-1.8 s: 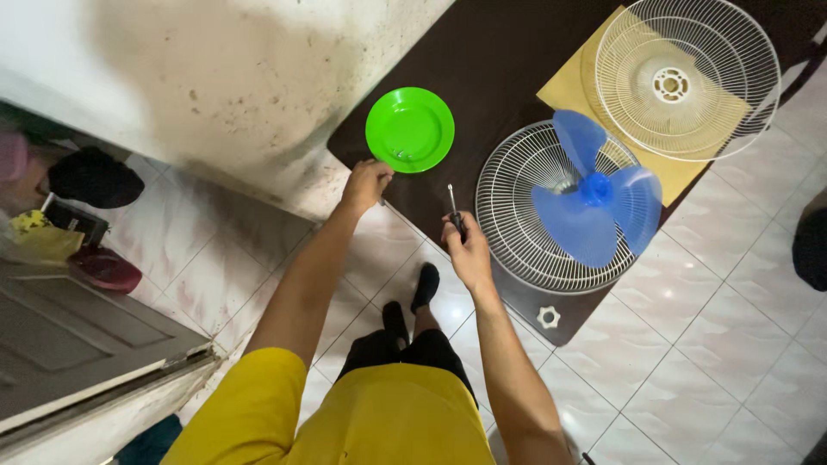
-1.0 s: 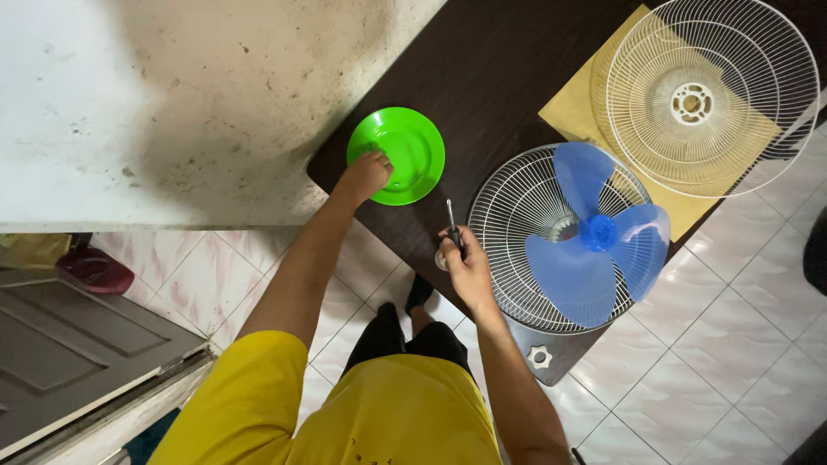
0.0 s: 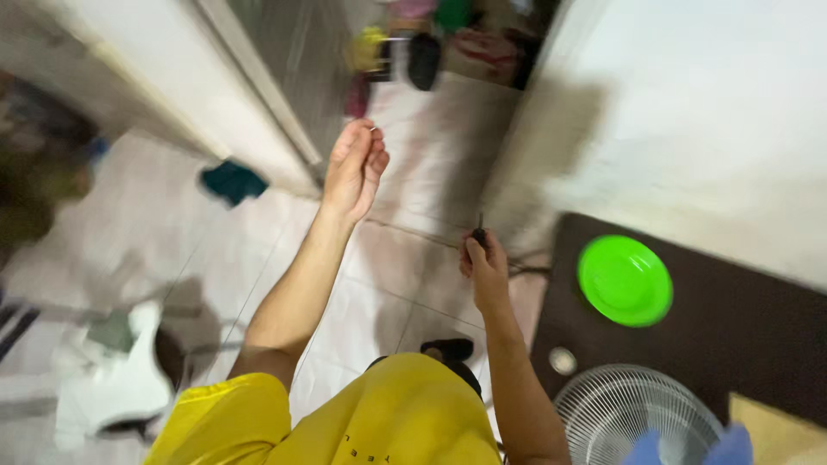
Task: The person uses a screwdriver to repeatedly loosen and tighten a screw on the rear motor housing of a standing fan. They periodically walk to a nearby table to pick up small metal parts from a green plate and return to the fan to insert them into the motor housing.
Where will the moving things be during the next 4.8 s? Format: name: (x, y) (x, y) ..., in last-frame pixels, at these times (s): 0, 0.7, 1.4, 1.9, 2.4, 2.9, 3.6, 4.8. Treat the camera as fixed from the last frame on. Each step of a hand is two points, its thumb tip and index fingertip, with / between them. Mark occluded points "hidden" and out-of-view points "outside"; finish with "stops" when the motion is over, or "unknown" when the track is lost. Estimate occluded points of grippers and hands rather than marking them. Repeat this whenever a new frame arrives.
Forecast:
black-handled screwdriver: (479, 235) (41, 423) outside outside outside outside outside outside
small metal screw: (373, 128) outside outside outside outside outside outside outside
left hand: (362, 131)/(367, 123) outside outside outside outside outside outside outside
right hand: (470, 239)/(467, 241) (51, 436)/(46, 439) outside outside outside outside outside outside

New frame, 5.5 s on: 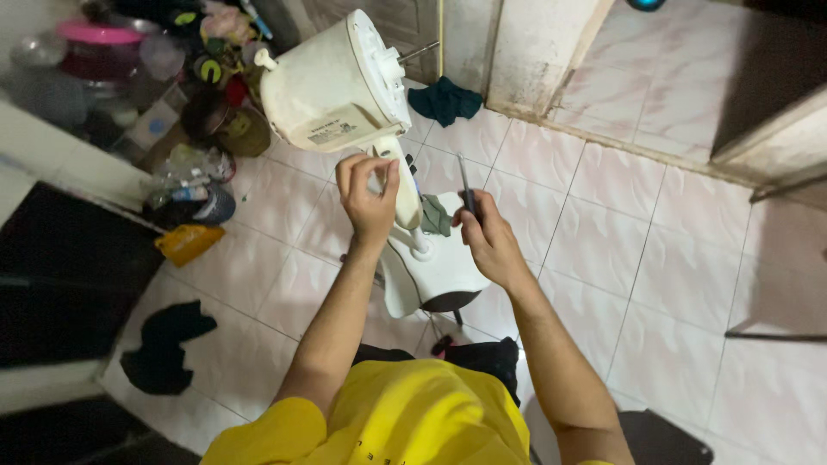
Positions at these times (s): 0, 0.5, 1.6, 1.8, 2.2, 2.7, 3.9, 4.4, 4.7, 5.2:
black-handled screwdriver: (468, 195) (423, 191) (420, 188) (421, 188) (420, 188) (423, 187) (414, 179) (409, 180) (417, 180) (419, 182)
white standing fan motor head: (336, 85) (344, 102) stops
left hand: (395, 164)/(382, 161) (382, 170)/(369, 150) (383, 168)/(376, 152) stops
right hand: (465, 214)/(462, 197) (419, 203)/(430, 183) (417, 199)/(427, 180) (418, 199)/(427, 179) (417, 198)/(426, 179) (421, 198)/(429, 180) (424, 189)/(435, 206) (420, 198)/(437, 194) (428, 188)/(433, 196) (437, 191)/(439, 190)

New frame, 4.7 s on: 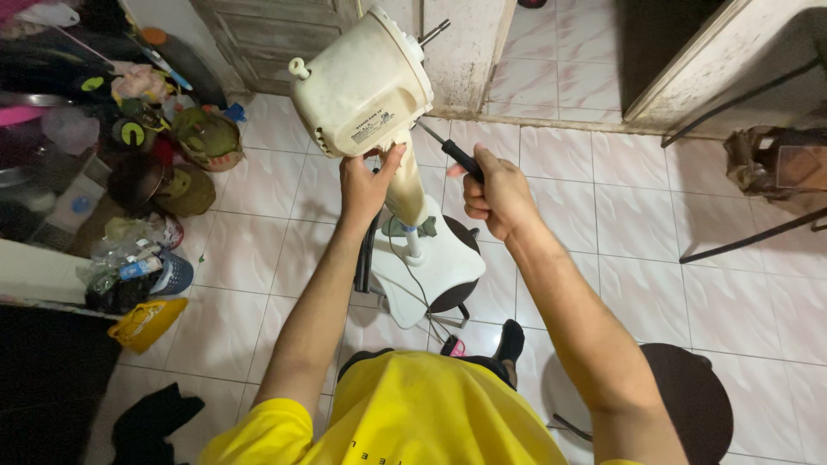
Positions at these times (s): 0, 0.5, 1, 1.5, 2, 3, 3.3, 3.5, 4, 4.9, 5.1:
black-handled screwdriver: (450, 147) (451, 149) (447, 145) (446, 143) (447, 143) (451, 139) (446, 147) (451, 136) (450, 139) (442, 131) (443, 130)
left hand: (403, 151)/(387, 140) (402, 154)/(389, 140) (379, 136)/(291, 85) (381, 130)/(291, 91) (382, 135)/(293, 96) (388, 140)/(295, 103) (385, 141)/(294, 103) (386, 137)/(293, 105) (373, 125)/(277, 85) stops
right hand: (463, 151)/(468, 158) (472, 151)/(471, 151) (463, 163)/(469, 151) (462, 162)/(456, 149) (463, 161)/(455, 151) (458, 155)/(467, 141) (457, 164)/(454, 161) (473, 153)/(466, 136) (468, 151)/(458, 132) (457, 150)/(457, 146) (458, 146)/(467, 128)

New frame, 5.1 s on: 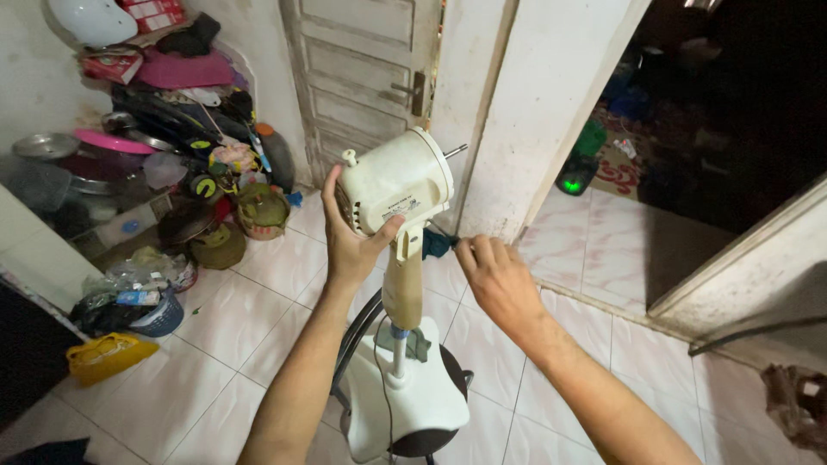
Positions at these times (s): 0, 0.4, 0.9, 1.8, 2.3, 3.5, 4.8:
black-handled screwdriver: (454, 242) (457, 242) (452, 243) (465, 258) (475, 284) (457, 195) outside
white standing fan motor head: (394, 183) (395, 180) (396, 185) (391, 195) (358, 210) (399, 201) hidden
left hand: (401, 218)/(338, 168) (401, 218)/(339, 167) (403, 220)/(339, 173) (397, 241)/(310, 208) (417, 244)/(382, 232) (397, 232)/(360, 192) (738, 303)/(744, 294)
right hand: (462, 258)/(474, 246) (464, 241)/(458, 261) (455, 254)/(468, 255) (470, 267)/(472, 279) (483, 287)/(477, 303) (450, 208)/(436, 187) outside

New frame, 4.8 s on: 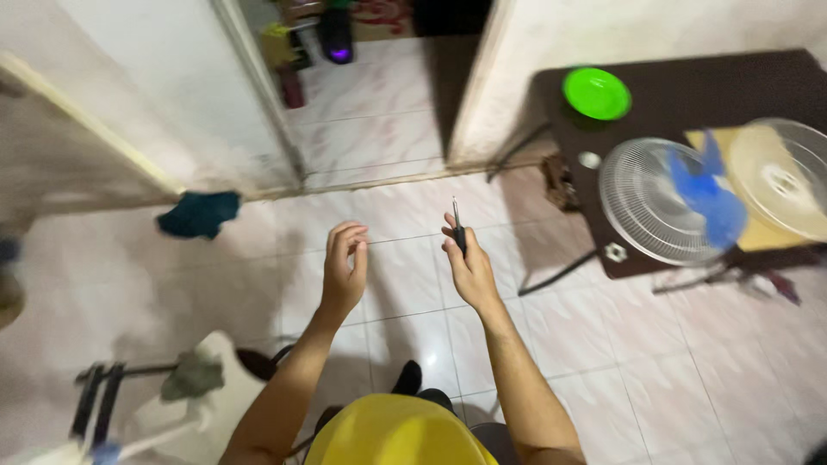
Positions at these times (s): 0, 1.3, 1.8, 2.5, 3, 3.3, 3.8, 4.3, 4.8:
black-handled screwdriver: (459, 231) (655, 80) (667, 60) outside (500, 17) (392, 73) (218, 285) outside outside
small metal screw: hidden (597, 83) (578, 79) (569, 32) (430, 41) (328, 179) outside outside outside
left hand: (362, 244)/(365, 230) (580, 92)/(580, 89) (571, 102)/(572, 97) (563, 40)/(562, 42) (417, 57)/(417, 54) (315, 202)/(306, 195) outside outside outside
right hand: (451, 240)/(448, 218) (647, 82)/(668, 81) (668, 62)/(685, 60) (649, 4)/(637, 8) (513, 20)/(507, 14) (405, 80)/(392, 100) (236, 299)/(228, 315) outside outside

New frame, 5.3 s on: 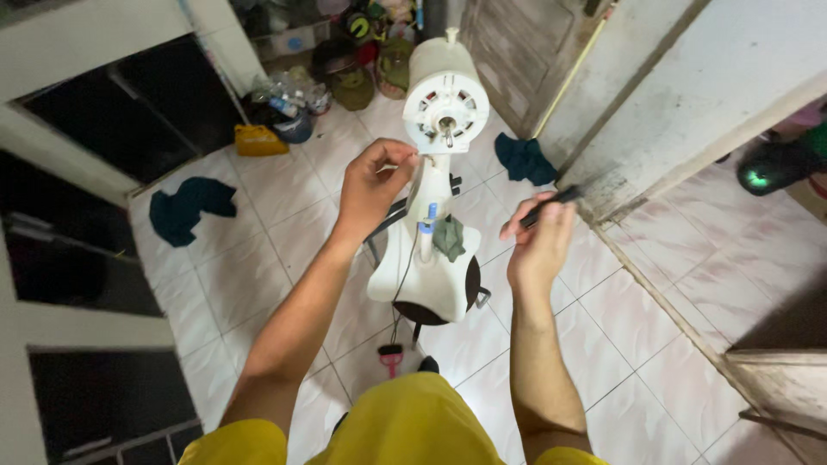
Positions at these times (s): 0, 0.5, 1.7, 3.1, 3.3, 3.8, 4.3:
black-handled screwdriver: (558, 199) (571, 216) (439, 188) (455, 215) (454, 215) (450, 215) (429, 168)
small metal screw: (417, 154) (419, 136) (405, 106) (422, 113) (428, 111) (421, 115) (414, 125)
left hand: (413, 163)/(415, 156) (400, 131)/(405, 127) (400, 116)/(398, 103) (422, 118)/(418, 105) (427, 115)/(423, 107) (419, 115)/(415, 108) (418, 143)/(413, 74)
right hand: (550, 206)/(536, 199) (553, 223)/(545, 213) (436, 204)/(442, 199) (454, 230)/(454, 226) (452, 229)/(451, 227) (449, 229)/(448, 227) (426, 187)/(436, 179)

